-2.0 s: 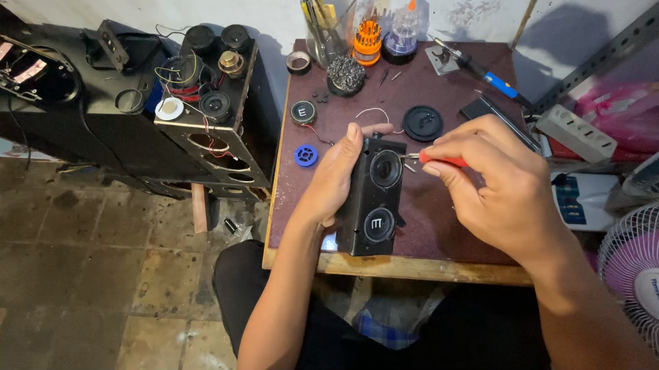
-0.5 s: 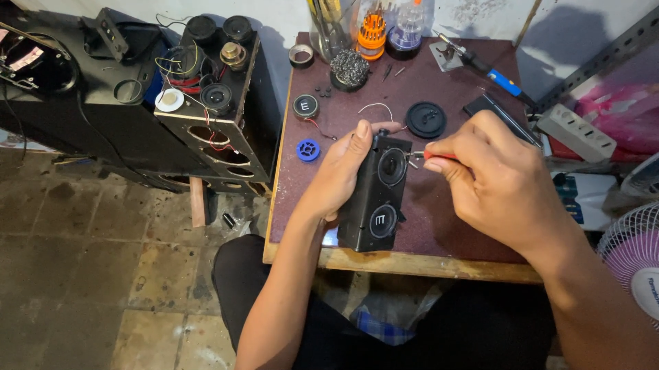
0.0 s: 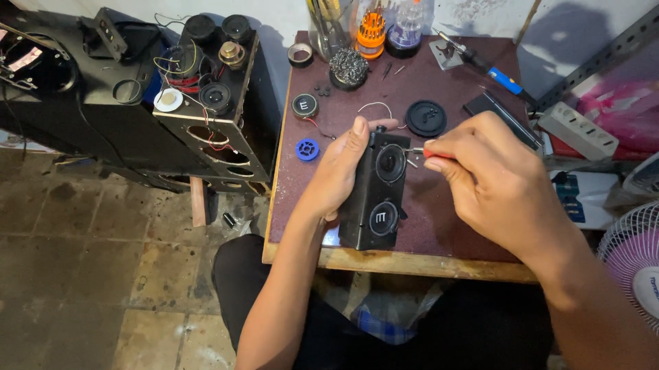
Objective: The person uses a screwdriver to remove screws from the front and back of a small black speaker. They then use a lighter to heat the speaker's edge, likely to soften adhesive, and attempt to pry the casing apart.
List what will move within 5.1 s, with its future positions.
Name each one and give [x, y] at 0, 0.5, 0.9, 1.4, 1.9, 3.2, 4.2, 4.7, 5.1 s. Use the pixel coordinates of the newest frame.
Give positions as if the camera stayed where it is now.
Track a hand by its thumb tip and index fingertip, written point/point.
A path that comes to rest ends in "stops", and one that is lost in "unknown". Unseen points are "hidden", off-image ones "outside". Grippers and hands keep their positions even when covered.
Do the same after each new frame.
red-handled screwdriver: [437, 152] [418, 187] [417, 187] [416, 186] [412, 188] [411, 204] stops
left hand: [362, 121]/[399, 125] [358, 119]/[395, 123] [359, 120]/[395, 122] [357, 122]/[386, 115] [356, 121]/[384, 115] [347, 128]/[388, 108] stops
right hand: [435, 151]/[432, 148] [416, 195]/[412, 184] [413, 194]/[411, 185] [406, 199]/[408, 175] [407, 188]/[409, 179] [407, 199]/[405, 196] [405, 202]/[407, 200] stops

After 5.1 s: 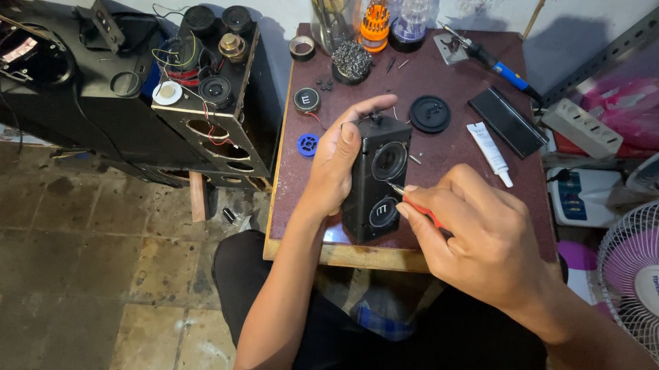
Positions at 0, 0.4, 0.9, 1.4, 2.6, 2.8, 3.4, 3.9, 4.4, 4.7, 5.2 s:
small black two-driver speaker: [376, 180] [375, 180] [375, 180] [375, 180] [374, 180] [374, 176] [369, 186] [375, 191] [381, 202] stops
red-handled screwdriver: [420, 206] [420, 205] [419, 205] [419, 205] [420, 205] [417, 202] [469, 180] [479, 163] [474, 167] [448, 170] [440, 170]
left hand: [351, 126]/[394, 102] [351, 126]/[391, 102] [353, 126]/[390, 100] [353, 124]/[390, 101] [353, 124]/[390, 101] [345, 120]/[387, 100] [325, 113]/[398, 104] [336, 121]/[406, 111] [372, 124]/[422, 128] [378, 129]/[423, 132] [383, 132]/[425, 138]
right hand: [407, 200]/[412, 200] [406, 199]/[412, 196] [405, 199]/[410, 196] [404, 197]/[412, 195] [403, 197]/[410, 195] [402, 196]/[410, 195] [451, 179]/[459, 156] [469, 162]/[475, 139] [425, 151]/[430, 136] [408, 165]/[402, 149] [407, 163]/[394, 147]

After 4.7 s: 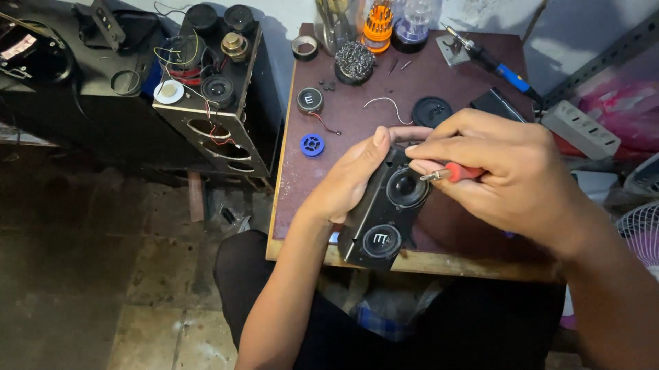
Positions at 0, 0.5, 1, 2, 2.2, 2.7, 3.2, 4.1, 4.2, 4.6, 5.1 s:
small black two-driver speaker: [387, 207] [387, 209] [387, 210] [387, 211] [386, 210] [393, 210] [397, 204] [402, 189] stops
red-handled screwdriver: [459, 173] [451, 173] [446, 174] [442, 179] [440, 180] [435, 188] [453, 174] [451, 226] [450, 223] [446, 221] [444, 215]
left hand: [388, 131]/[431, 134] [393, 133]/[432, 140] [393, 135]/[434, 146] [393, 138]/[439, 152] [395, 138]/[441, 150] [397, 134]/[438, 150] [390, 134]/[432, 135] [380, 142]/[423, 111] [378, 140]/[421, 110] [379, 143]/[418, 110] [380, 144]/[413, 106]
right hand: [419, 167]/[413, 151] [418, 165]/[404, 149] [430, 163]/[397, 144] [430, 168]/[404, 150] [434, 169]/[406, 150] [419, 170]/[410, 152] [449, 152]/[421, 141] [418, 200]/[420, 192] [419, 198]/[417, 193] [415, 198]/[413, 194] [419, 193]/[414, 189]

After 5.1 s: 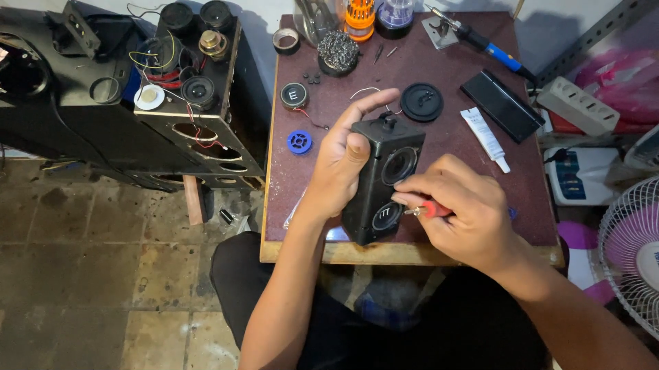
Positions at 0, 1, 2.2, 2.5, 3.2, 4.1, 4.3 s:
small black two-driver speaker: [383, 183] [378, 174] [382, 173] [382, 173] [369, 153] [354, 167] [360, 166]
red-handled screwdriver: [433, 209] [428, 212] [430, 199] [429, 197] hidden [425, 196] [424, 189]
left hand: [358, 142]/[395, 96] [336, 148]/[385, 84] [351, 153]/[384, 84] [353, 151]/[382, 85] [303, 151]/[360, 74] [284, 166]/[338, 96] [299, 173]/[346, 101]
right hand: [407, 187]/[401, 184] [392, 191]/[400, 183] [403, 179]/[402, 182] [404, 177]/[402, 181] [448, 154]/[443, 140] [376, 188]/[380, 141] [381, 181]/[383, 139]

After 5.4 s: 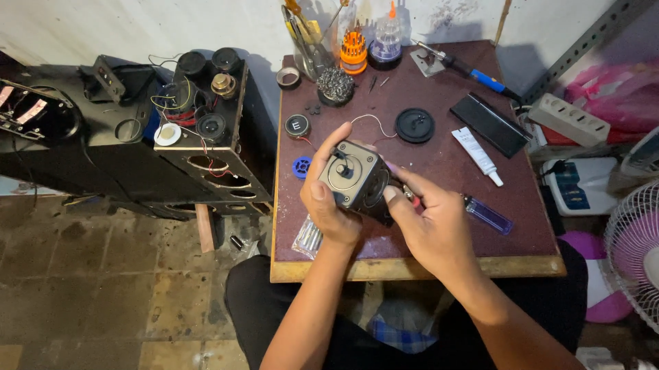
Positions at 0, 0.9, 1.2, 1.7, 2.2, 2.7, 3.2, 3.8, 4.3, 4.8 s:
small black two-driver speaker: [362, 185] [365, 182] [376, 186] [377, 187] [378, 188] [380, 189] [381, 192] [383, 195] [384, 200] [386, 206]
red-handled screwdriver: [415, 201] [440, 192] [437, 183] [432, 180] [429, 180] [429, 185] [430, 187] [429, 191] [433, 195] [442, 189]
left hand: [313, 185]/[348, 126] [302, 151]/[352, 116] [318, 141]/[358, 122] [325, 142]/[368, 117] [331, 140]/[374, 117] [339, 139]/[382, 121] [344, 136]/[384, 125] [347, 134]/[388, 128] [352, 138]/[399, 135] [350, 134]/[406, 142]
right hand: [391, 196]/[383, 170] [401, 173]/[402, 153] [396, 158]/[389, 153] [397, 152]/[391, 155] [400, 154]/[395, 146] [403, 155]/[403, 154] [409, 157]/[398, 151] [404, 160]/[399, 157] [409, 162]/[407, 164] [412, 164]/[407, 154]

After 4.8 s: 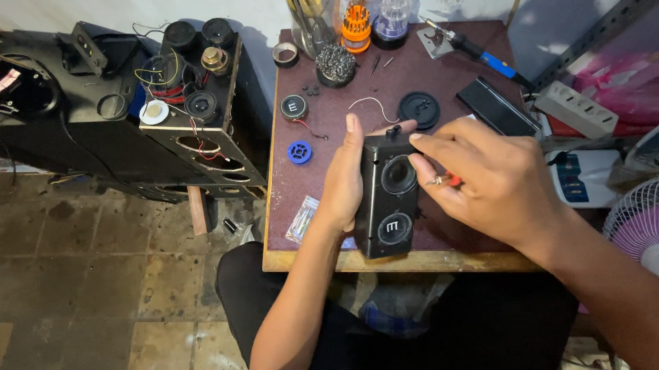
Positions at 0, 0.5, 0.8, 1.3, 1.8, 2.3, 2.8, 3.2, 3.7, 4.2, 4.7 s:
small black two-driver speaker: [388, 195] [390, 207] [390, 208] [387, 211] [387, 217] stops
red-handled screwdriver: [452, 180] [456, 179] [448, 185] [437, 193] [433, 201] [433, 203] [446, 195] [444, 201] [444, 200] [461, 190] [466, 171]
left hand: [353, 116]/[413, 127] [366, 119]/[408, 151] [367, 121]/[418, 152] [371, 125]/[421, 158] [382, 130]/[402, 192] [383, 132]/[408, 187] [386, 133]/[413, 191] [386, 133]/[413, 191] [386, 135]/[414, 189] [382, 132]/[420, 175] [381, 130]/[419, 171]
right hand: [420, 152]/[416, 140] [413, 159]/[407, 150] [415, 161]/[412, 156] [412, 168]/[407, 157] [412, 177]/[393, 159] [417, 181]/[397, 162] [420, 184]/[403, 163] [417, 177]/[405, 162] [416, 177]/[403, 163] [443, 171]/[400, 160] [420, 179]/[405, 153]

